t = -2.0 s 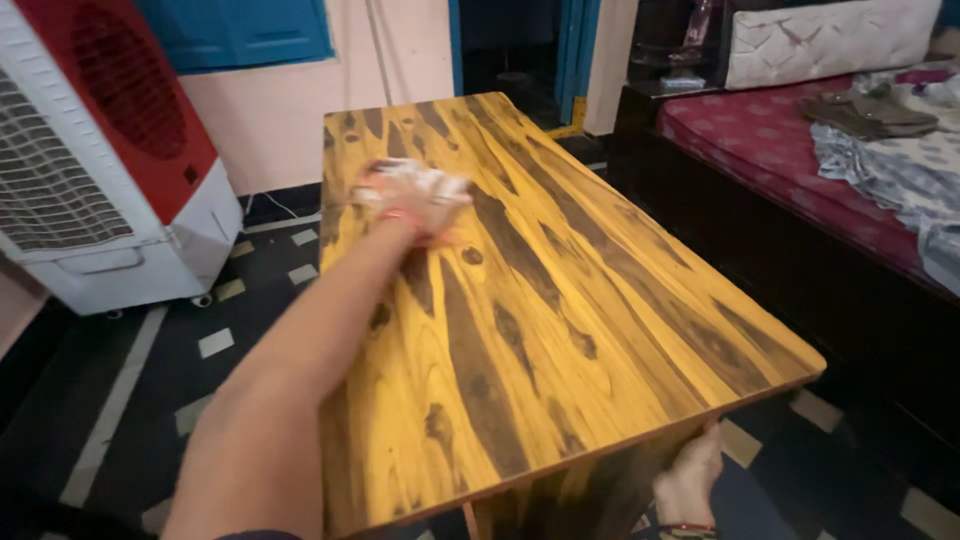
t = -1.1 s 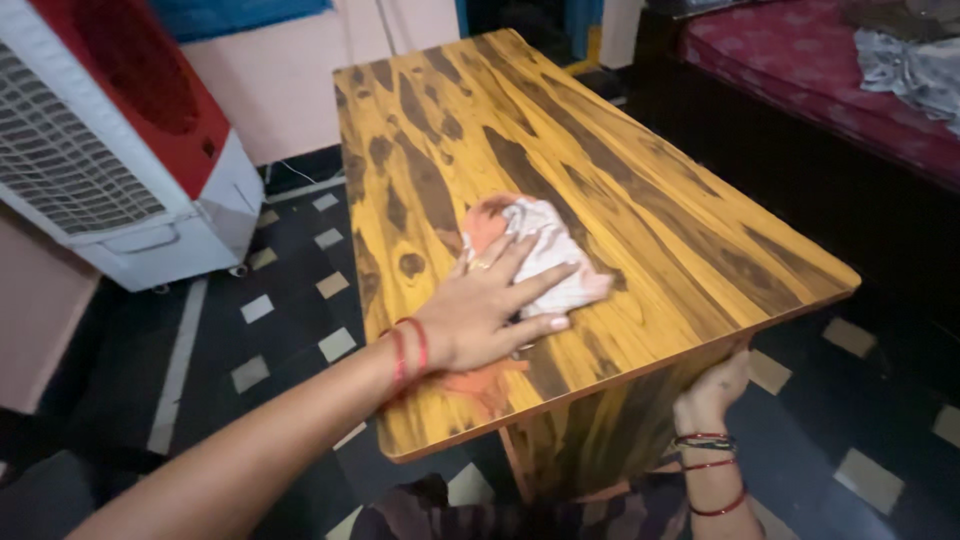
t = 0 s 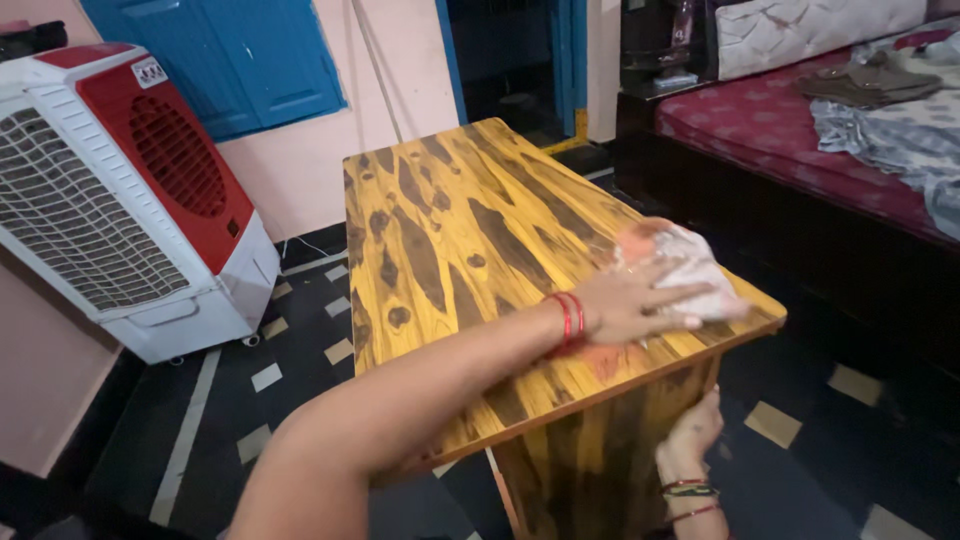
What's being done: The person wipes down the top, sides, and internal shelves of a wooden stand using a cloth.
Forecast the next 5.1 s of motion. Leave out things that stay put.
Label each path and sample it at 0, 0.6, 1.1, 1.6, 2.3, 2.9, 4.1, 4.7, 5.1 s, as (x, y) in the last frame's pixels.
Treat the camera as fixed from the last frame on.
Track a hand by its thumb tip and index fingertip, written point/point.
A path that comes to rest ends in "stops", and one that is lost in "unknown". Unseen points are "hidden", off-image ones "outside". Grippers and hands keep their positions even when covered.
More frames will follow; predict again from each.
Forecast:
orange and white cloth: (672, 278) (518, 215) (580, 332) (409, 292) (702, 287) (556, 341) (554, 380) (477, 274) (477, 274)
yellow-brown wooden stand: (525, 307) (535, 305) (544, 303) (544, 310) (535, 303) (543, 301) (547, 302) (555, 293) (549, 301)
left hand: (694, 326)/(712, 284) (558, 237)/(550, 214) (613, 389)/(625, 334) (461, 313)/(445, 278) (769, 336)/(744, 278) (576, 424)/(596, 340) (581, 437)/(596, 405) (403, 214)/(400, 207) (412, 238)/(368, 237)
right hand: (718, 386)/(695, 373) (718, 395)/(706, 376) (726, 389)/(702, 373) (733, 388)/(702, 388) (700, 382)/(706, 369) (730, 383)/(706, 367) (732, 388)/(707, 374) (737, 401)/(727, 397) (707, 408)/(736, 408)

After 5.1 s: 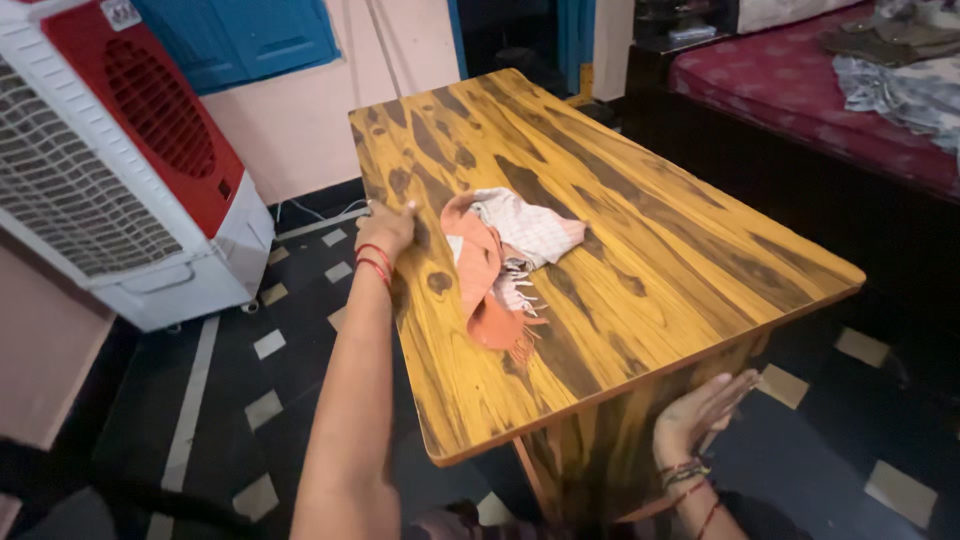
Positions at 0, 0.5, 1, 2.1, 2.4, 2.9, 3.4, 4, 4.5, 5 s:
orange and white cloth: (502, 255) (502, 255) (502, 255) (502, 255) (502, 255) (502, 255) (502, 255) (502, 255) (502, 255) (692, 233)
yellow-brown wooden stand: (562, 270) (574, 278) (576, 264) (581, 273) (588, 256) (571, 273) (550, 275) (578, 283) (593, 276) (593, 266)
left hand: (416, 204)/(368, 203) (398, 197)/(384, 219) (405, 195)/(399, 211) (392, 184)/(378, 198) (394, 152)/(381, 171) (385, 178)/(376, 197) (356, 202)/(352, 223) (359, 230)/(349, 262) (398, 225)/(318, 242) (812, 279)/(729, 230)
right hand: (726, 379)/(754, 379) (577, 433)/(648, 393) (588, 421)/(655, 382) (593, 409)/(653, 384) (592, 411)/(650, 385) (599, 420)/(653, 394) (634, 428)/(692, 405) (681, 433)/(701, 408) (724, 389)/(737, 378) (739, 379)/(760, 371)

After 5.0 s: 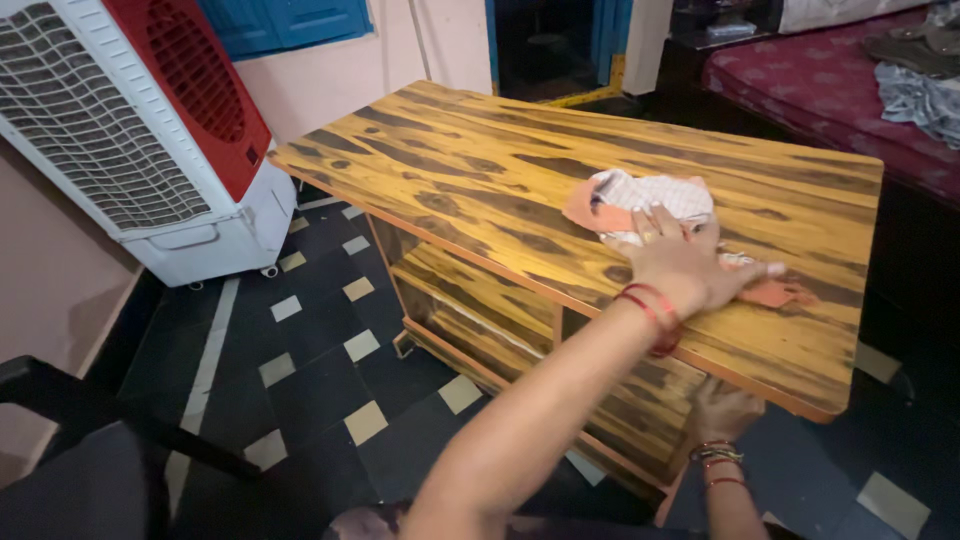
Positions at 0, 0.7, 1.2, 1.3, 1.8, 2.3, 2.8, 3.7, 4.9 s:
orange and white cloth: (653, 213) (402, 161) (788, 255) (783, 254) (487, 191) (661, 239) (618, 262) (566, 216) (385, 165)
yellow-brown wooden stand: (593, 255) (591, 255) (583, 252) (583, 251) (558, 253) stops
left hand: (769, 270)/(708, 224) (446, 164)/(423, 149) (823, 296)/(813, 236) (802, 304)/(793, 250) (522, 216)/(502, 190) (706, 321)/(708, 252) (600, 289)/(585, 229) (580, 244)/(608, 209) (414, 180)/(410, 183)
right hand: (714, 368)/(735, 363) (706, 373)/(715, 372) (713, 376)/(729, 369) (713, 378)/(733, 367) (860, 374)/(864, 359) (643, 255)/(637, 215) (619, 297)/(605, 229) (740, 185)/(758, 164) (717, 209)/(719, 186)

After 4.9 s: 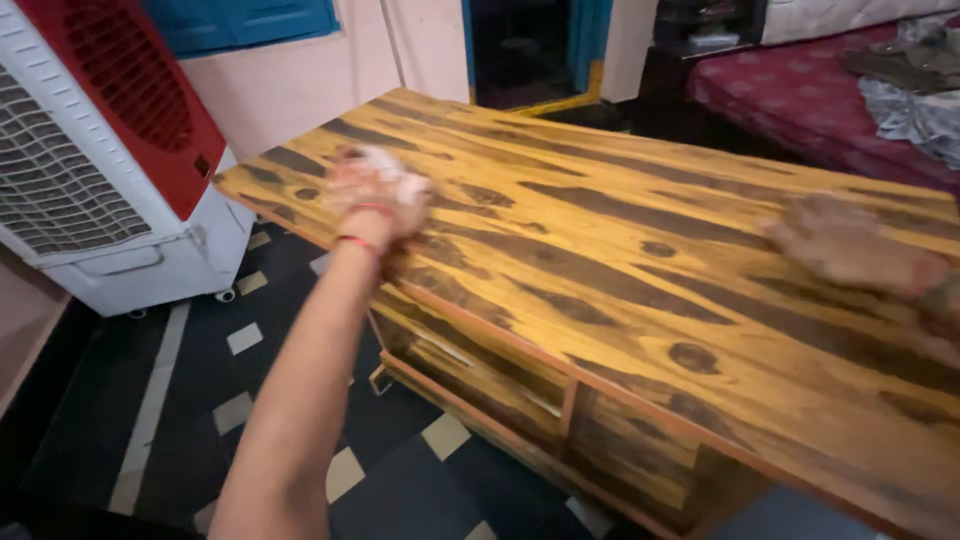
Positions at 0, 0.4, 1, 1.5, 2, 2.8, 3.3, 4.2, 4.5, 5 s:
orange and white cloth: (378, 180) (428, 173) (458, 197) (359, 194) (396, 186) (538, 235) (774, 418) (607, 386) (895, 502) (537, 319)
left hand: (420, 203)/(413, 205) (470, 193)/(441, 161) (500, 236)/(501, 224) (390, 204)/(368, 179) (442, 207)/(405, 177) (596, 282)/(562, 237) (879, 501)/(802, 394) (645, 435)/(600, 351) outside/(944, 539) (538, 353)/(544, 328)
right hand: (781, 237)/(776, 208) (543, 204)/(558, 182) (530, 188)/(543, 147) (519, 178)/(527, 145) (502, 208)/(502, 172) (600, 256)/(594, 215) (709, 196)/(672, 202) (650, 267)/(648, 246) (717, 216)/(715, 204) (734, 189)/(743, 197)

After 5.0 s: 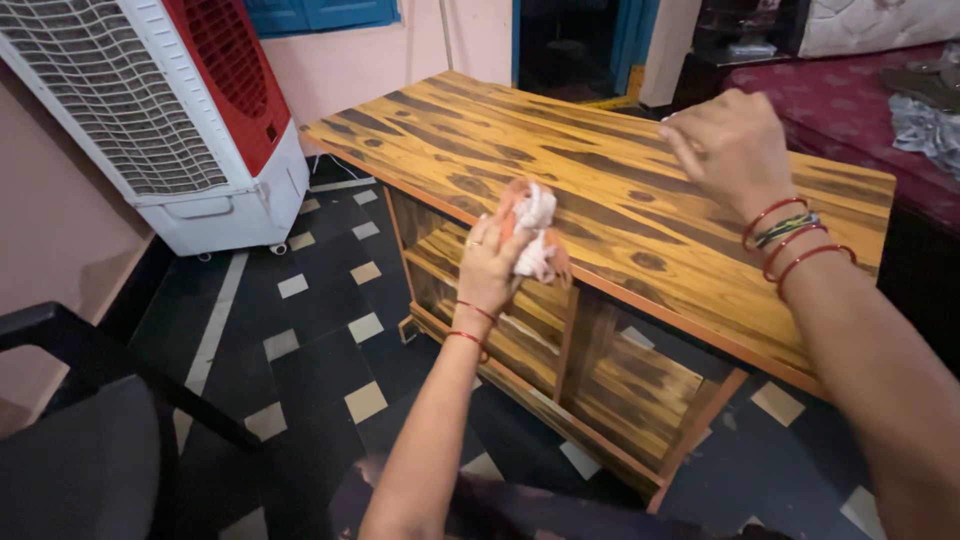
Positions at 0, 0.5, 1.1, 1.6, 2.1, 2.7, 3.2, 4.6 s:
orange and white cloth: (528, 228) (744, 338) (510, 226) (488, 259) (735, 372) (547, 267) (602, 289) (487, 203)
left hand: (528, 259)/(532, 231) (770, 435)/(767, 349) (535, 264)/(513, 220) (521, 284)/(511, 263) (708, 372)/(711, 351) (579, 281)/(563, 256) (638, 301)/(632, 272) (523, 239)/(504, 207)
right hand: (665, 124)/(675, 134) (619, 161)/(631, 152) (630, 164)/(629, 166) (601, 222)/(600, 192) (601, 213)/(596, 189) (597, 209)/(594, 184) (646, 262)/(665, 229) (710, 295)/(732, 261)

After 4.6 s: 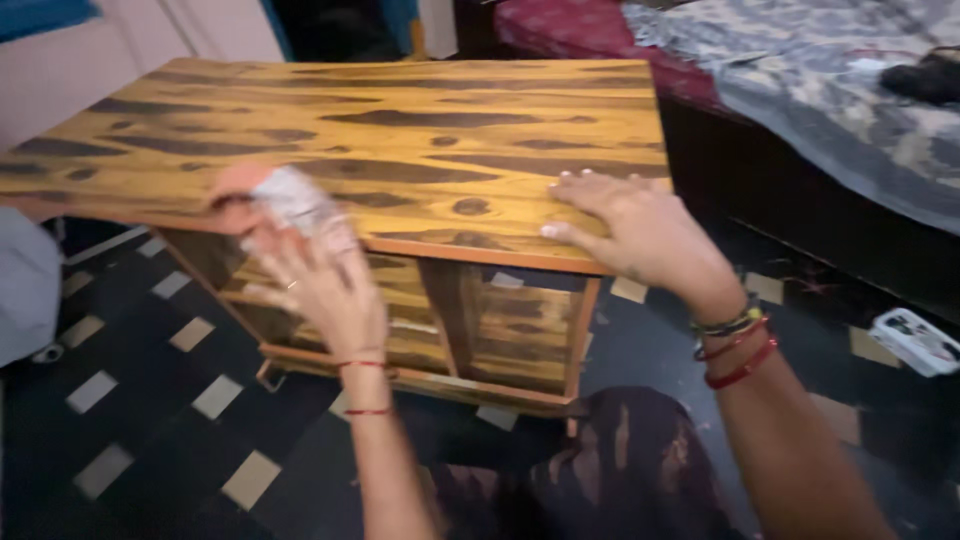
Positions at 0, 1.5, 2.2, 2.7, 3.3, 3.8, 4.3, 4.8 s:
orange and white cloth: (281, 210) (425, 215) (338, 211) (184, 197) (541, 195) (242, 173) (138, 197) (139, 207)
yellow-brown wooden stand: (382, 210) (382, 210) (382, 210) (382, 210) (382, 210) (382, 210) (442, 206) (413, 213)
left hand: (342, 238)/(306, 208) (449, 276)/(431, 214) (374, 267)/(333, 204) (275, 265)/(188, 191) (569, 250)/(545, 196) (281, 174)/(246, 157) (186, 176)/(185, 196) (178, 181)/(183, 193)
right hand: (550, 232)/(558, 190) (578, 227)/(594, 191) (586, 227)/(606, 182) (577, 230)/(599, 192) (600, 218)/(604, 169) (595, 235)/(614, 188) (597, 224)/(625, 189) (623, 197)/(645, 187)

